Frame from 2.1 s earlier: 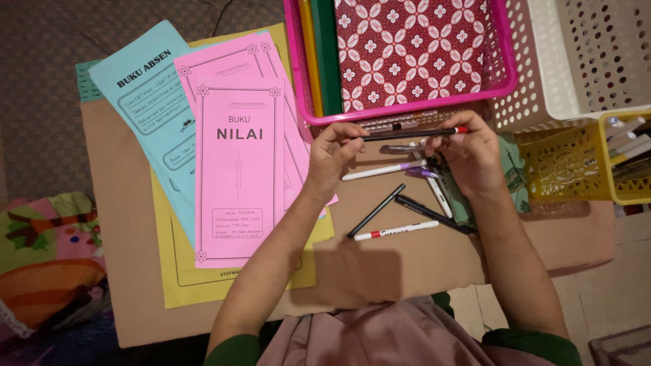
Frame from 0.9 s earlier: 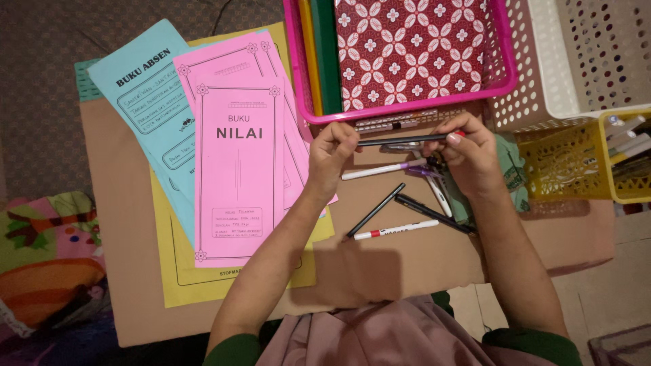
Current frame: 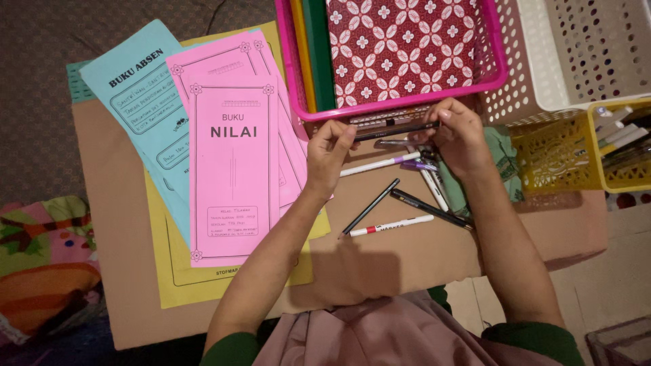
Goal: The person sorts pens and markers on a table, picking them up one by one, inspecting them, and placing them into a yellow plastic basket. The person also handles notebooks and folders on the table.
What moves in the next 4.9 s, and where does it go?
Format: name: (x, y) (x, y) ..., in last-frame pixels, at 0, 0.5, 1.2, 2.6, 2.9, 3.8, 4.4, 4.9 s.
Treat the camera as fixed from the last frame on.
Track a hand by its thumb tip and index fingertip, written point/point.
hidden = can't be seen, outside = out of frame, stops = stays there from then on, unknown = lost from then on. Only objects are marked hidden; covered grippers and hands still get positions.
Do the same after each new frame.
left hand: (351, 131)/(348, 144) (350, 130)/(348, 144) (352, 130)/(349, 144) (347, 140)/(348, 130) (341, 135)/(345, 126) (343, 132)/(341, 140) stops
right hand: (443, 113)/(439, 117) (441, 111)/(436, 117) (444, 112)/(439, 115) (450, 115)/(451, 111) (449, 117)/(447, 114) (459, 116)/(448, 130) (458, 118)/(445, 136) (457, 118)/(444, 136)

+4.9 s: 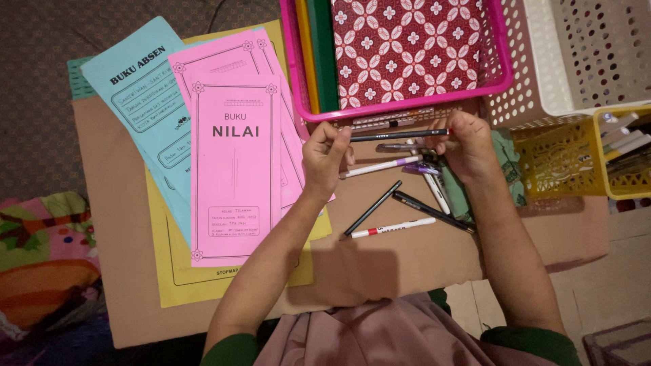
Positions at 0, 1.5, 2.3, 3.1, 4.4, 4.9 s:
black pencil with red end: (397, 135) (396, 136) (397, 137) (450, 170) (459, 145) (617, 162)
left hand: (346, 130)/(341, 144) (345, 130)/(339, 148) (347, 132)/(340, 147) (389, 169)/(379, 172) (406, 160)/(402, 149) (637, 128)/outside
right hand: (460, 120)/(447, 138) (456, 121)/(449, 138) (455, 122)/(450, 137) (395, 163)/(410, 173) (511, 137)/(507, 135) (587, 194)/(617, 181)

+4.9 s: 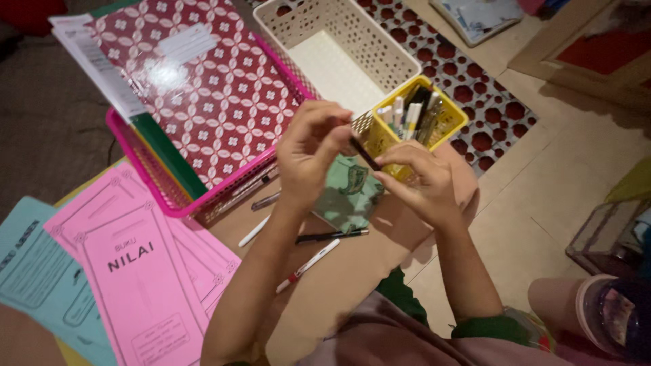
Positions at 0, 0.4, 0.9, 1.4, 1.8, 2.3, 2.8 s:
black pencil with red end: (363, 153) (452, 101) (435, 114) (432, 118) (432, 118) hidden hidden
left hand: (343, 133)/(344, 118) (445, 122)/(435, 69) (434, 158)/(404, 88) (434, 157)/(405, 86) (421, 161)/(398, 86) (279, 212)/(270, 177) (239, 232)/(235, 216)
right hand: (378, 176)/(383, 160) (441, 110)/(446, 100) (441, 111)/(453, 96) (439, 110)/(450, 103) (439, 115)/(467, 88) (289, 191)/(284, 180) (265, 204)/(267, 200)

